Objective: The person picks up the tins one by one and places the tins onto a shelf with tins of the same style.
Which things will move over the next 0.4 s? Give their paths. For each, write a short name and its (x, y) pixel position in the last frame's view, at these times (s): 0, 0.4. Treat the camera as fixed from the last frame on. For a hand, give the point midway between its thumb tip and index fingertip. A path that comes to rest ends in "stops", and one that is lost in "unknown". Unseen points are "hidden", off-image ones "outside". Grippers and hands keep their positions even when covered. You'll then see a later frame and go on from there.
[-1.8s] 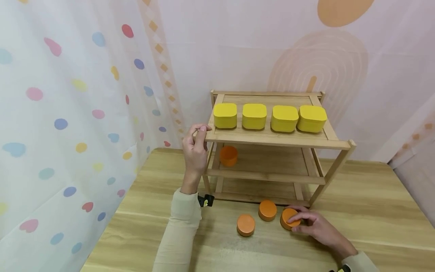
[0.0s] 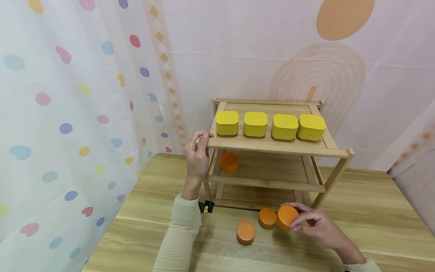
round orange tin: (287, 218) (278, 208)
right hand: (281, 227) (273, 220)

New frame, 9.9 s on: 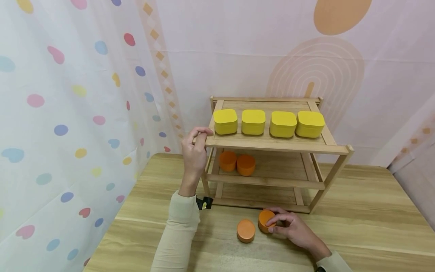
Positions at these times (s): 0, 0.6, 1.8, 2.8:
round orange tin: (267, 221) (266, 218) (275, 200) hidden
right hand: (258, 226) (258, 225) (268, 209) unknown

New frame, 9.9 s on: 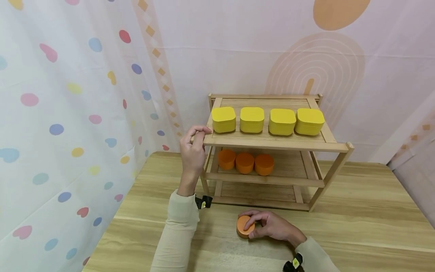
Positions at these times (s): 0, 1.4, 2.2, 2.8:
round orange tin: (246, 226) (245, 225) (248, 222) (261, 207)
right hand: (238, 231) (238, 229) (241, 228) (254, 214)

